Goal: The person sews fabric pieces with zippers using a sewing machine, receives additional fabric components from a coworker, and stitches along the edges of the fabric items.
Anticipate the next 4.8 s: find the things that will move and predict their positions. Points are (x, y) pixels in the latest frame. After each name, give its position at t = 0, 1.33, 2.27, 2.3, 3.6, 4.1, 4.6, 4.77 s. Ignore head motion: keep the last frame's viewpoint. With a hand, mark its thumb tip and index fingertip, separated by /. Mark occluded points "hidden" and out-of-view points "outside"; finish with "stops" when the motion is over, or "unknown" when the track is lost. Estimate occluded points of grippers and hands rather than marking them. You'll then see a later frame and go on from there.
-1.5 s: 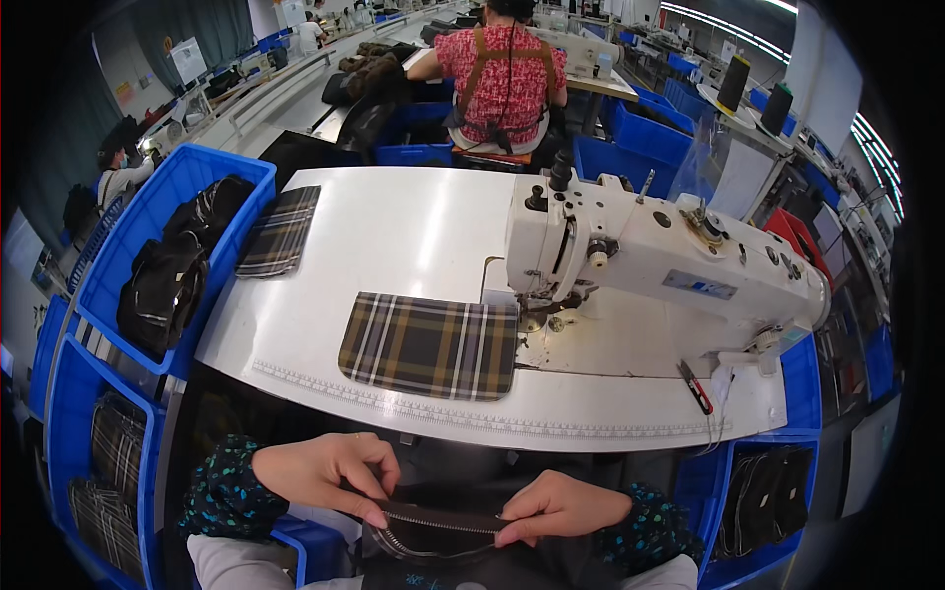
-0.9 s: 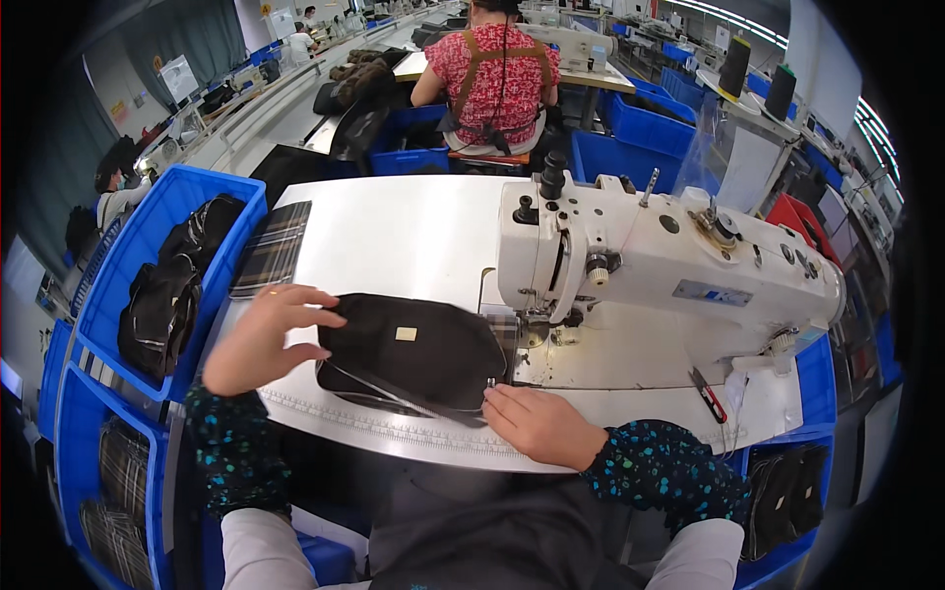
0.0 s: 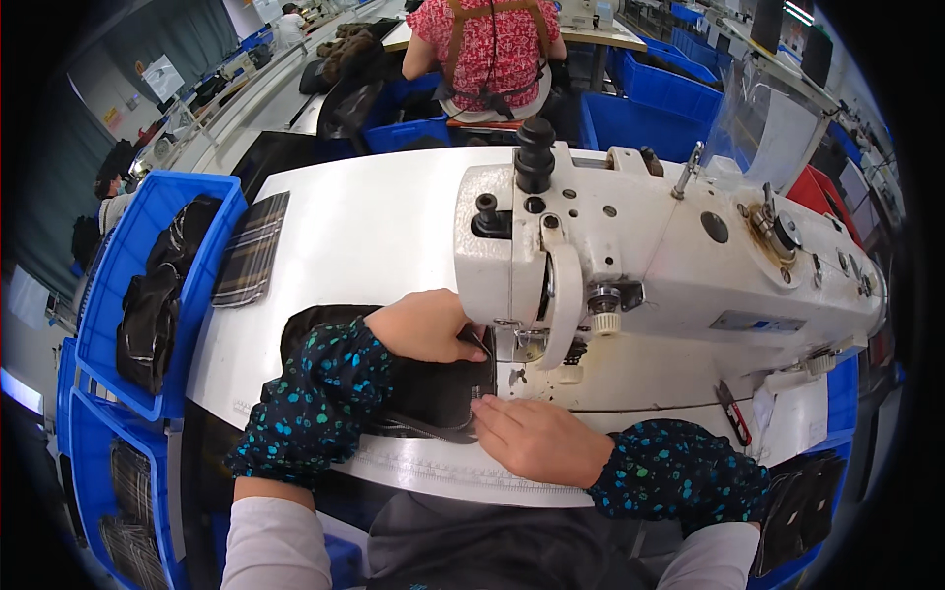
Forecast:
black fabric panel with zipper: (406, 376) (409, 384) (411, 380) (411, 380) (389, 316) (402, 326) (401, 325) (399, 318)
left hand: (476, 352)/(482, 328) (484, 351)/(484, 328) (489, 333)/(495, 310) (490, 335)/(494, 311) (477, 297)/(490, 271) (497, 402)/(509, 365) (500, 397)/(516, 368) (499, 384)/(516, 358)
right hand: (499, 438)/(485, 421) (508, 429)/(512, 427) (502, 431)/(508, 431) (502, 431)/(508, 430) (518, 402)/(521, 397) (538, 417)/(534, 401) (532, 412)/(523, 386) (536, 396)/(522, 372)

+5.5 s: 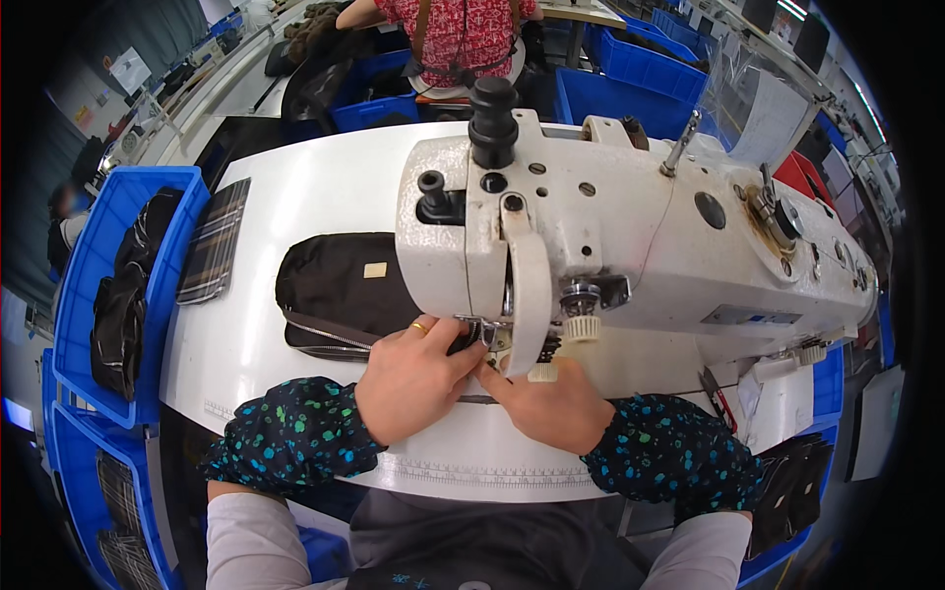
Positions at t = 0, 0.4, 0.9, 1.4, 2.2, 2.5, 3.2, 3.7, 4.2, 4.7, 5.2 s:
black fabric panel with zipper: (369, 295) (362, 308) (358, 328) (362, 341) (400, 414) (401, 434) (395, 440) (402, 436) (404, 381) (407, 375) (413, 369)
left hand: (464, 373)/(479, 349) (468, 372)/(479, 341) (459, 365)/(473, 341) (469, 376)/(480, 353) (449, 355)/(446, 347) (457, 370)/(451, 350) (449, 385)/(473, 366) (464, 374)/(483, 353) (445, 426)/(476, 405) (455, 385)/(480, 368) (454, 362)/(461, 334)
right hand: (498, 385)/(481, 366) (506, 381)/(487, 357) (503, 381)/(482, 358) (499, 384)/(485, 372) (492, 377)/(480, 358) (489, 410)/(491, 399) (476, 446)/(475, 425) (487, 437)/(490, 414) (481, 475)/(485, 454) (483, 439)/(484, 412) (486, 406)/(485, 383)

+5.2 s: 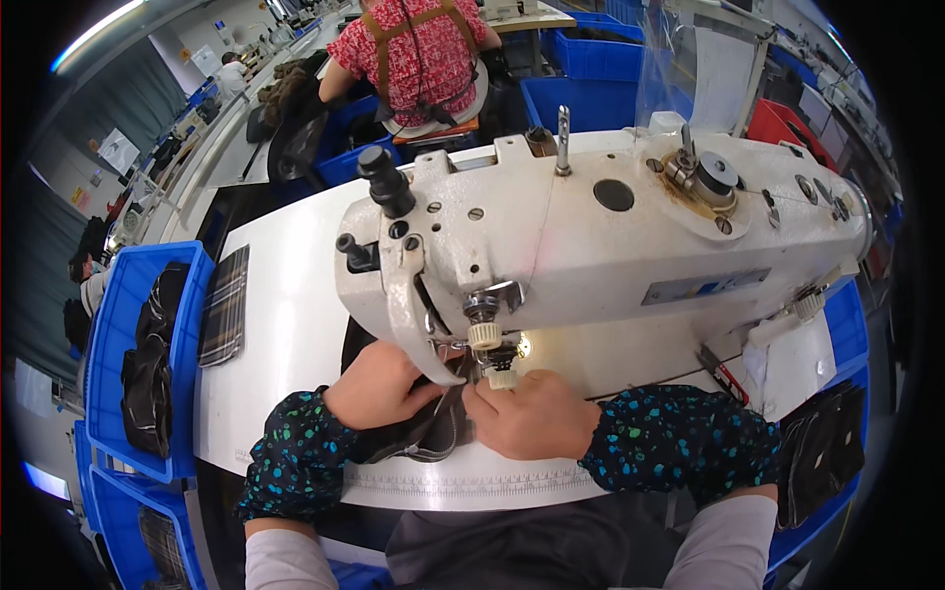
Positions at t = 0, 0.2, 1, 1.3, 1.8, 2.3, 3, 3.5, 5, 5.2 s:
black fabric panel with zipper: (411, 398) (406, 384) (396, 348) (404, 343) (400, 360) (396, 361) (377, 321) (376, 317) (366, 367) (368, 369)
left hand: (448, 387)/(449, 360) (438, 380)/(441, 359) (473, 411)/(490, 373) (464, 408)/(481, 384) (461, 441)/(476, 420) (462, 437)/(478, 417) (449, 390)/(461, 367) (448, 401)/(468, 375) (446, 407)/(465, 374) (453, 413)/(472, 375)
right hand: (485, 423)/(480, 402) (479, 410)/(482, 389) (508, 399)/(501, 393) (507, 395)/(503, 387) (507, 457)/(490, 436) (503, 459)/(490, 438) (503, 403)/(481, 375) (495, 410)/(475, 383) (490, 421)/(466, 402) (487, 420)/(477, 410)

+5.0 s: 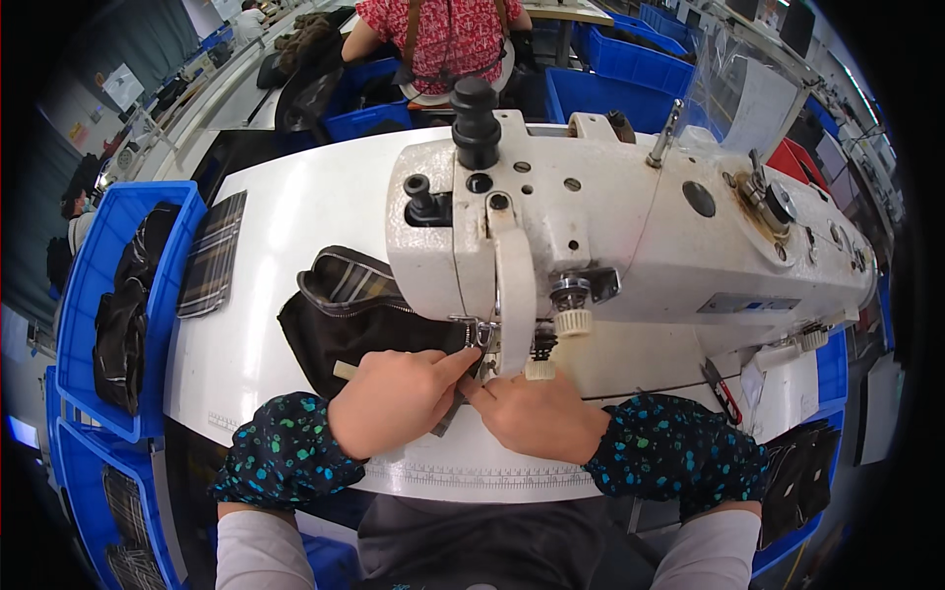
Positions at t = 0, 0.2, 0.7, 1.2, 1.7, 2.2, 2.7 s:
right hand: (491, 406)/(468, 383) (490, 404)/(480, 393) (486, 419)/(485, 393) (485, 428)/(472, 405) (483, 434)/(485, 417) (492, 422)/(479, 400) (495, 416)/(486, 392)

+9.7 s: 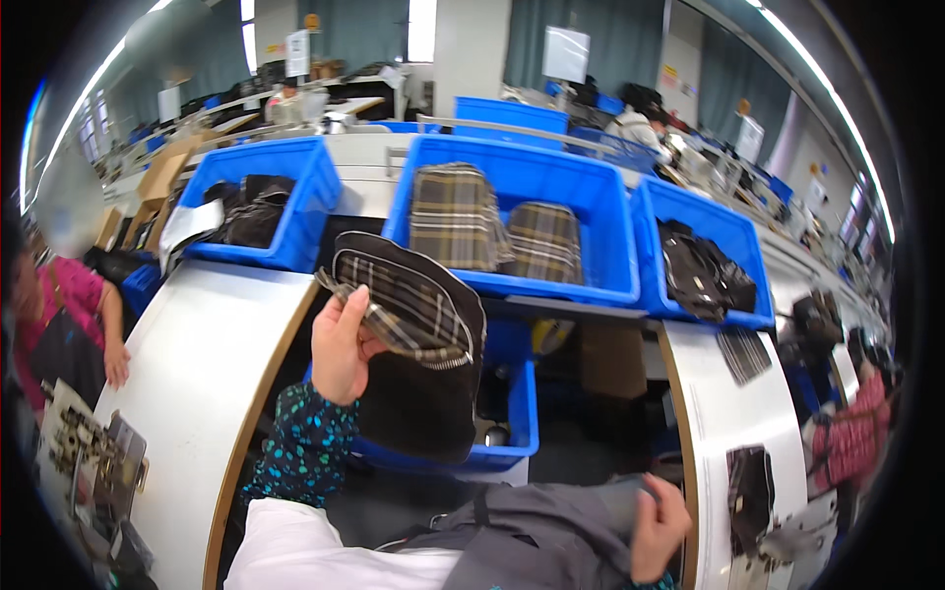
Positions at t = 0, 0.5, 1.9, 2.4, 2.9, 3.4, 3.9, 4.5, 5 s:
black and plaid zippered pouch: (411, 347) (533, 406) (549, 453) (554, 451) (556, 451) (553, 453) (524, 401) (238, 208) (240, 303)
left hand: (361, 288)/(374, 288) (496, 368)/(498, 367) (565, 435)/(556, 452) (570, 443)/(562, 459) (571, 440)/(566, 455) (559, 431)/(558, 445) (460, 343)/(476, 346) (262, 208)/(252, 214) (319, 312)/(311, 298)
right hand: (632, 502)/(660, 473) (597, 422)/(584, 436) (567, 462)/(564, 458) (574, 463)/(573, 462) (574, 464)/(571, 461) (588, 465)/(578, 453) (613, 467)/(605, 454) (599, 487)/(589, 472) unknown

